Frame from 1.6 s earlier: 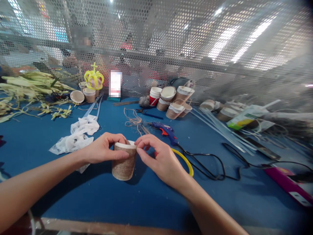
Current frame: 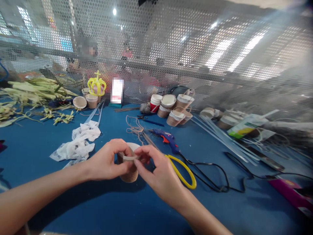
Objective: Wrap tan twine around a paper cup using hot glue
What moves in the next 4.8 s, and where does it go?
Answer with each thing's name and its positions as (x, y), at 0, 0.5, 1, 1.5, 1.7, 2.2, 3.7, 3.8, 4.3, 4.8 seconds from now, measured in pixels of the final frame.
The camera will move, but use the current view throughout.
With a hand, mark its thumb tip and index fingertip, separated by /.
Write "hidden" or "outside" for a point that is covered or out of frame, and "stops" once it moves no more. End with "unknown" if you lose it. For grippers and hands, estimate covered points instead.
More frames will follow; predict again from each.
twine-wrapped paper cup: (129, 164) (131, 161) (127, 158) (126, 158) (127, 157) (128, 164) (126, 167) (126, 171) (129, 171) (130, 164)
tan twine strand: (136, 129) (136, 129) (136, 129) (137, 128) (138, 127) (137, 129) (139, 130) (139, 130) (126, 130) (139, 131)
left hand: (133, 162)/(130, 164) (133, 165)/(132, 143) (138, 162)/(135, 152) (136, 160)/(134, 153) (135, 163)/(130, 141) (131, 160)/(132, 157) (125, 159)/(124, 160) (126, 163)/(125, 164) (129, 163)/(127, 164) (128, 157)/(125, 159)
right hand: (137, 160)/(135, 156) (141, 154)/(139, 151) (141, 151)/(142, 148) (141, 151)/(141, 148) (141, 151)/(141, 148) (136, 157)/(134, 154) (149, 145)/(144, 145) (148, 144)/(143, 144) (120, 115)/(114, 112) (164, 124)/(162, 127)

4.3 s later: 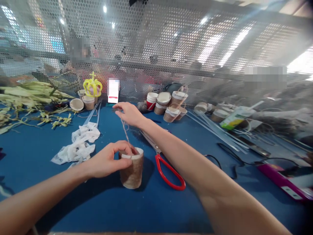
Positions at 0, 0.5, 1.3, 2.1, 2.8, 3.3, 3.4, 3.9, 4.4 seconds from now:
twine-wrapped paper cup: (132, 168) (131, 161) (130, 161) (131, 162) (131, 153) stops
tan twine strand: (125, 130) (138, 129) (128, 128) (119, 123) stops
blue hot glue gun: (166, 134) (166, 134) hidden (162, 132) (167, 146) (162, 155) (162, 155) (161, 156) (162, 154)
left hand: (130, 161)/(129, 162) (129, 155)/(126, 157) (130, 155)/(127, 157) (130, 157)/(126, 158) (128, 148)/(123, 150) stops
right hand: (119, 116)/(112, 113) (162, 122)/(160, 124) (126, 114)/(124, 125) (163, 130)/(164, 131) (158, 150)/(155, 152) (153, 158)/(152, 160) (153, 157)/(152, 161) (152, 159)/(150, 161) (153, 159)/(151, 163)

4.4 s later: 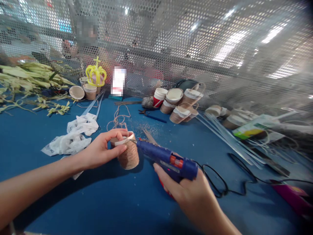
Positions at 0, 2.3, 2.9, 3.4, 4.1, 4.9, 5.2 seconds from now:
right hand: (155, 164)/(152, 169) (156, 162)/(154, 164) (156, 160)/(154, 162) (154, 162)/(152, 164) (154, 159)/(156, 164) (152, 169)/(156, 178) (153, 167)/(151, 171)

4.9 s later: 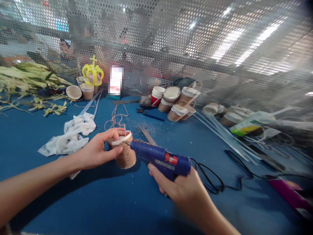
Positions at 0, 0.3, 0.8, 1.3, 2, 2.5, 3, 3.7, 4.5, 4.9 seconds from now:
twine-wrapped paper cup: (125, 151) (125, 151) (125, 151) (125, 151) (124, 151) (124, 150) (123, 153) (122, 155) stops
blue hot glue gun: (162, 160) (160, 161) (165, 150) (164, 150) (170, 145) (172, 128) (173, 130) (174, 135) stops
left hand: (122, 148)/(117, 148) (122, 149)/(117, 149) (121, 147)/(118, 148) (121, 147)/(118, 147) (122, 147)/(117, 147) (121, 148)/(116, 149) (123, 151)/(116, 151) (121, 150)/(115, 152) (120, 154)/(115, 155) (120, 153)/(115, 155)
right hand: (149, 167)/(152, 176) (149, 165)/(147, 168) (152, 155)/(160, 165) (152, 154)/(159, 167) (158, 151)/(170, 169) (166, 128)/(167, 133) (149, 124)/(142, 123) (136, 139)/(137, 142) (137, 142)/(134, 140) (137, 141)/(129, 138)

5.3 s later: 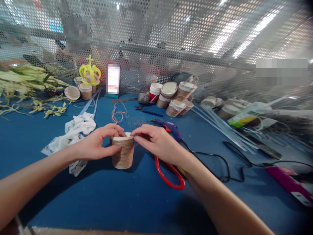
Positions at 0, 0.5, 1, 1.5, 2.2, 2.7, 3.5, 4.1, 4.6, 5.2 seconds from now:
twine-wrapped paper cup: (123, 151) (123, 150) (123, 145) (123, 145) (120, 144) (118, 146) (124, 150) (124, 143) stops
tan twine strand: (117, 115) (118, 114) (117, 113) (117, 113) (117, 113) (117, 114) (117, 113) (134, 149) (137, 149) (137, 149)
blue hot glue gun: (170, 129) (170, 129) (170, 129) (170, 129) (170, 129) (170, 129) (170, 129) (170, 129) (170, 127) (178, 133)
left hand: (119, 146)/(117, 146) (129, 150)/(118, 123) (126, 145)/(118, 122) (126, 147)/(121, 122) (128, 142)/(126, 134) (124, 138)/(130, 140) (130, 143)/(129, 144) (123, 137)/(122, 139) (122, 140)/(121, 142) (120, 138)/(120, 139)
right hand: (137, 137)/(130, 137) (137, 137)/(131, 137) (138, 136)/(130, 133) (139, 137)/(134, 139) (136, 140)/(132, 143) (134, 139)/(131, 144) (131, 142)/(131, 149) (139, 167)/(133, 172) (171, 129)/(173, 130) (160, 138)/(161, 142)

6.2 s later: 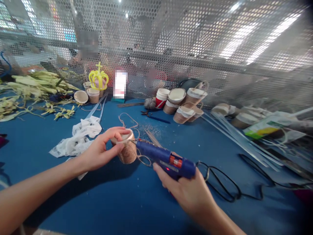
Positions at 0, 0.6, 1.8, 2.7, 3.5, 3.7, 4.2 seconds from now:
blue hot glue gun: (167, 161) (164, 164) (165, 162) (163, 164) (162, 164) (162, 164) (165, 160)
right hand: (155, 161)/(153, 166) (156, 165)/(154, 168) (155, 162)/(153, 165) (152, 166)/(153, 169) (153, 167)/(148, 170) (153, 166)/(148, 169) (156, 161)/(154, 166)

